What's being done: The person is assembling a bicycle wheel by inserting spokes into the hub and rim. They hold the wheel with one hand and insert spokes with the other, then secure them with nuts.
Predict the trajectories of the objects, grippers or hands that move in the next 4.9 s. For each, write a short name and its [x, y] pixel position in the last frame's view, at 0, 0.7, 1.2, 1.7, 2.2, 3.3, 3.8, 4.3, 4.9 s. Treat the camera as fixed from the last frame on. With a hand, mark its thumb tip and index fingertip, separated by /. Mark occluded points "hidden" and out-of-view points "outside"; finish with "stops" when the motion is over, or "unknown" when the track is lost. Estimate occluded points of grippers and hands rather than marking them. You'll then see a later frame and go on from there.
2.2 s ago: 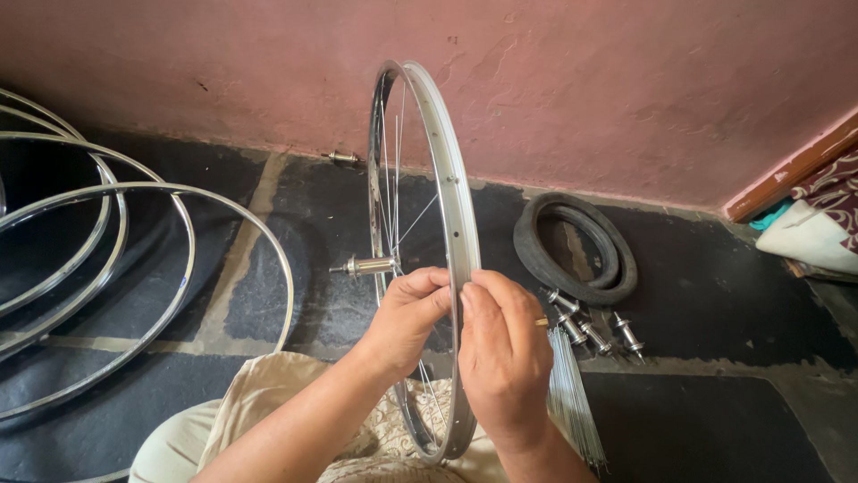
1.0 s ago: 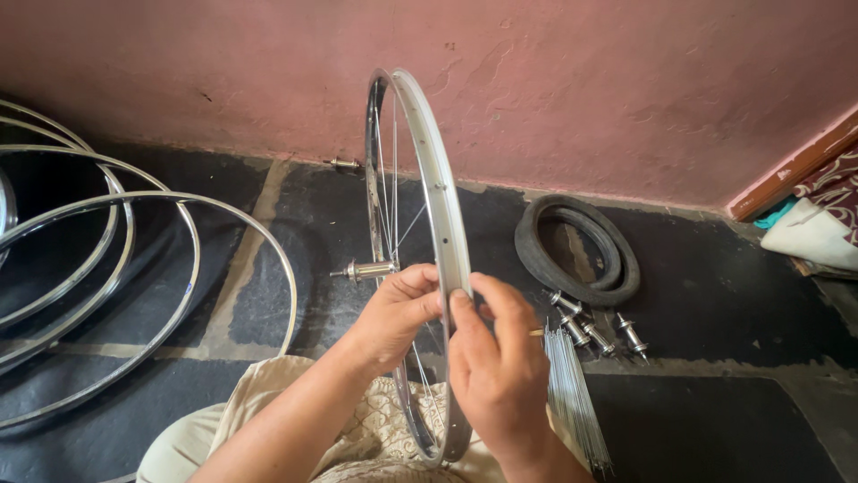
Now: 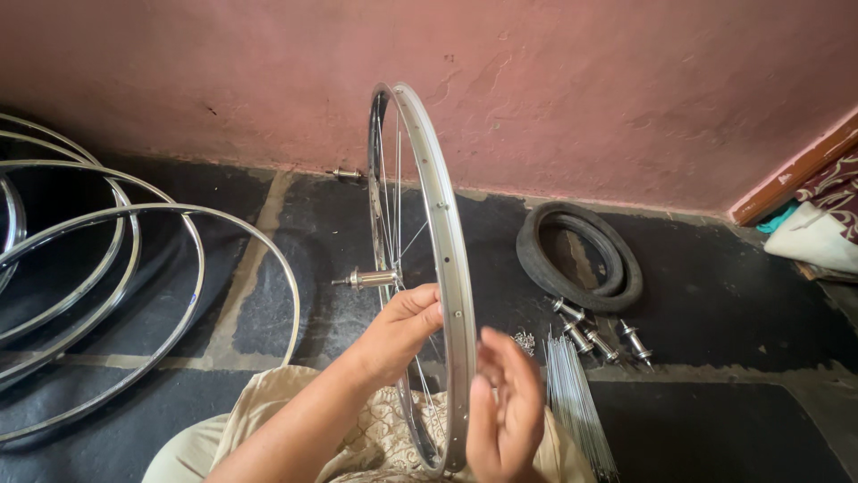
silver bicycle wheel with hub and spokes: [421, 276] [416, 275] [412, 273] [411, 274] [412, 273] [372, 257] [366, 256] [366, 267] [382, 271]
left hand: [450, 306]/[466, 307] [438, 315]/[444, 295] [430, 316]/[445, 302] [430, 321]/[447, 308] [431, 325]/[445, 316] [273, 332]/[300, 263] [280, 339]/[308, 270] [313, 363]/[326, 301] [322, 400]/[339, 344]
right hand: [472, 385]/[507, 344] [427, 436]/[477, 396] [423, 433]/[467, 394] [422, 437]/[464, 394] [421, 438]/[461, 394] [417, 243]/[432, 242] [419, 230]/[437, 208] [367, 261]/[356, 253] [379, 266]/[376, 272]

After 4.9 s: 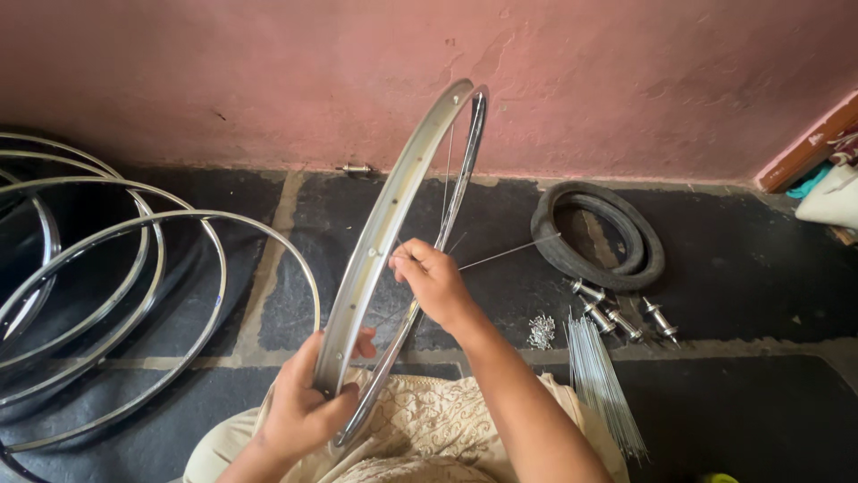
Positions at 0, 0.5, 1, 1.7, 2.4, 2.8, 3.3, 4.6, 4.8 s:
silver bicycle wheel with hub and spokes: [397, 263] [382, 268] [362, 278] [330, 270] [357, 259] [435, 266] [440, 269] [432, 271] [432, 271]
small silver spoke nut: hidden hidden hidden hidden hidden hidden hidden [495, 345] [476, 335]
left hand: [347, 391]/[360, 337] [359, 358]/[330, 296] [310, 433]/[316, 403] [263, 426]/[267, 400] [319, 378]/[319, 348] [476, 347]/[472, 319] [463, 337]/[478, 335] [458, 327]/[465, 325] [457, 328]/[465, 325]
right hand: [394, 259]/[391, 265] [382, 277]/[378, 274] [426, 310]/[420, 305] [528, 330]/[531, 330] [539, 293]/[541, 297] [446, 439]/[438, 434] [428, 446]/[423, 441] [501, 349]/[507, 331] [484, 347]/[481, 333]

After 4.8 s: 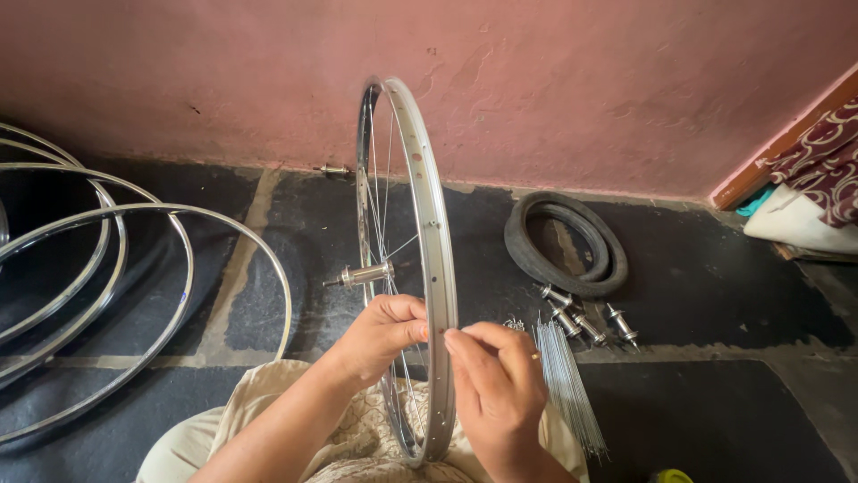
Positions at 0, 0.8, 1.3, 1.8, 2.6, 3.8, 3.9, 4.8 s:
small silver spoke nut: [448, 334] hidden hidden hidden hidden hidden hidden [428, 334]
left hand: [430, 329]/[437, 327] [429, 327]/[440, 330] [420, 327]/[431, 330] [422, 324]/[431, 325] [418, 335]/[437, 307] [427, 340]/[435, 344] [422, 340]/[433, 337] [423, 330]/[442, 317]
right hand: [455, 346]/[453, 332] [439, 342]/[443, 327] [431, 341]/[437, 328] [433, 348]/[436, 331] [440, 361]/[439, 338] [447, 350]/[444, 332] [440, 352]/[437, 334] [446, 417]/[466, 379]

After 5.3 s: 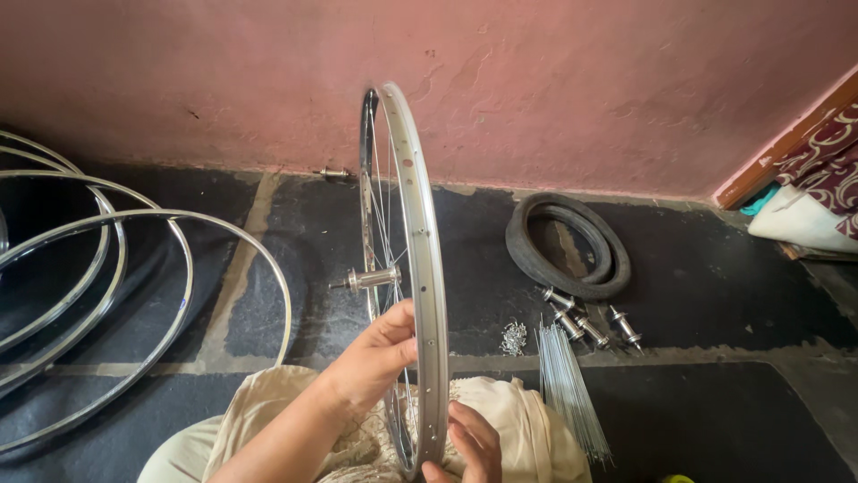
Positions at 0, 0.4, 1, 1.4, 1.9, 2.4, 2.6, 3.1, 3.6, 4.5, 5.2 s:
silver bicycle wheel with hub and spokes: [404, 279] [404, 278] [403, 277] [374, 265] [339, 244] [349, 242] [348, 242] [355, 248] [347, 258] [356, 264] [330, 281]
left hand: [419, 343]/[435, 326] [421, 344]/[439, 321] [424, 331]/[445, 328] [414, 382]/[374, 292] [219, 323]/[250, 259] [236, 309]/[264, 255] [244, 306]/[265, 257] [271, 315]/[291, 261] [273, 348]/[297, 284] [309, 417]/[309, 371] [241, 468]/[262, 412]
right hand: [426, 457]/[457, 425] [426, 458]/[457, 427] [418, 459]/[464, 415] [357, 447]/[392, 367] [373, 349]/[362, 326] [359, 348]/[345, 323] [377, 323]/[370, 297] [339, 315]/[337, 306] [358, 256]/[347, 232] [362, 267]/[360, 261] [456, 291]/[451, 283]

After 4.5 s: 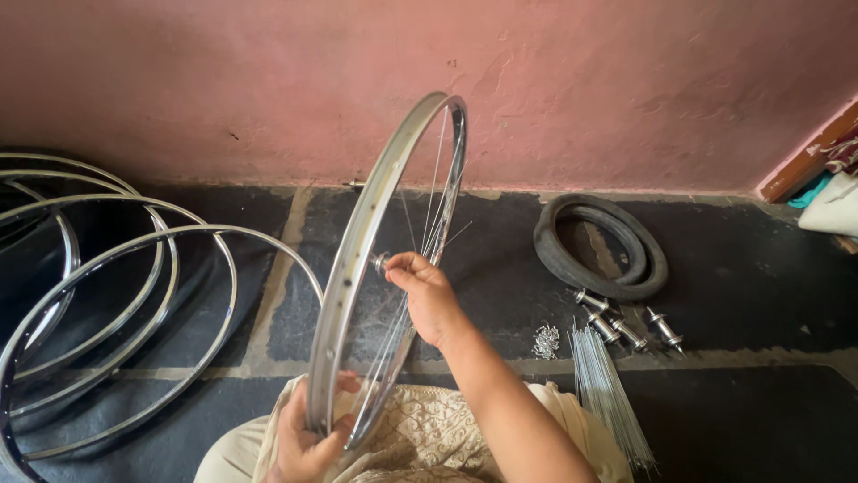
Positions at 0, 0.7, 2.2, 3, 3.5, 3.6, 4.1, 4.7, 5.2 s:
silver bicycle wheel with hub and spokes: [386, 271] [363, 287] [349, 276] [431, 275] [439, 274] [438, 273] [428, 275] stops
left hand: [346, 419]/[345, 374] [285, 466]/[303, 412] [235, 424]/[271, 319] [452, 351]/[470, 323] [460, 321]/[464, 324] [460, 319]/[467, 328] [453, 324]/[461, 323] [463, 317]/[470, 313] [465, 314]/[471, 313]
right hand: [393, 274]/[391, 268] [485, 296]/[480, 287] [529, 318]/[535, 316] [433, 466]/[428, 457] [438, 469]/[435, 458] [438, 467]/[435, 458] [461, 470]/[463, 458] [489, 329]/[489, 317] [477, 327]/[477, 308]

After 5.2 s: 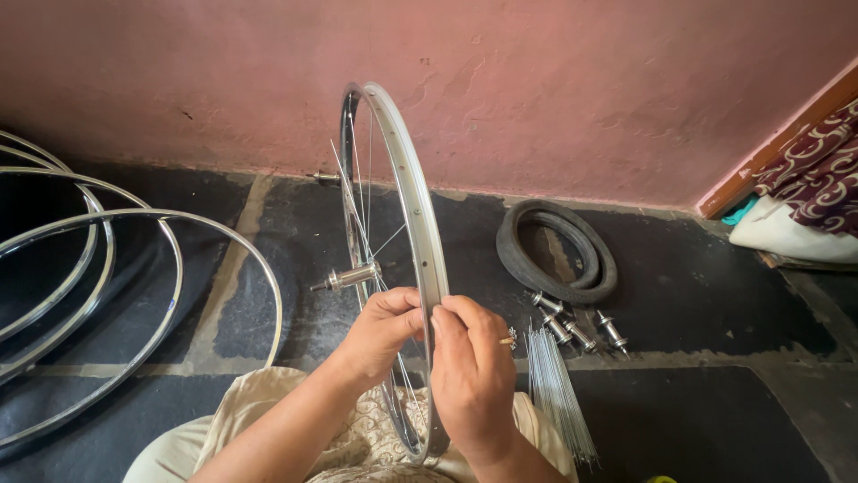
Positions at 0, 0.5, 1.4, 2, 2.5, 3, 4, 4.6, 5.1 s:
silver bicycle wheel with hub and spokes: [391, 272] [388, 275] [392, 274] [392, 272] [390, 273] [391, 273] [349, 259] [320, 252] [342, 266]
left hand: [426, 313]/[433, 312] [419, 319]/[431, 312] [422, 317]/[440, 314] [420, 322]/[436, 320] [419, 325]/[433, 335] [419, 344]/[425, 353] [374, 362]/[341, 289] [204, 345]/[227, 281] [215, 377]/[248, 315]
right hand: [437, 326]/[439, 306] [430, 346]/[431, 317] [445, 355]/[437, 318] [418, 418]/[477, 378] [411, 430]/[452, 387] [410, 440]/[456, 412] outside/[330, 412] [357, 343]/[347, 323] [402, 295]/[405, 283]

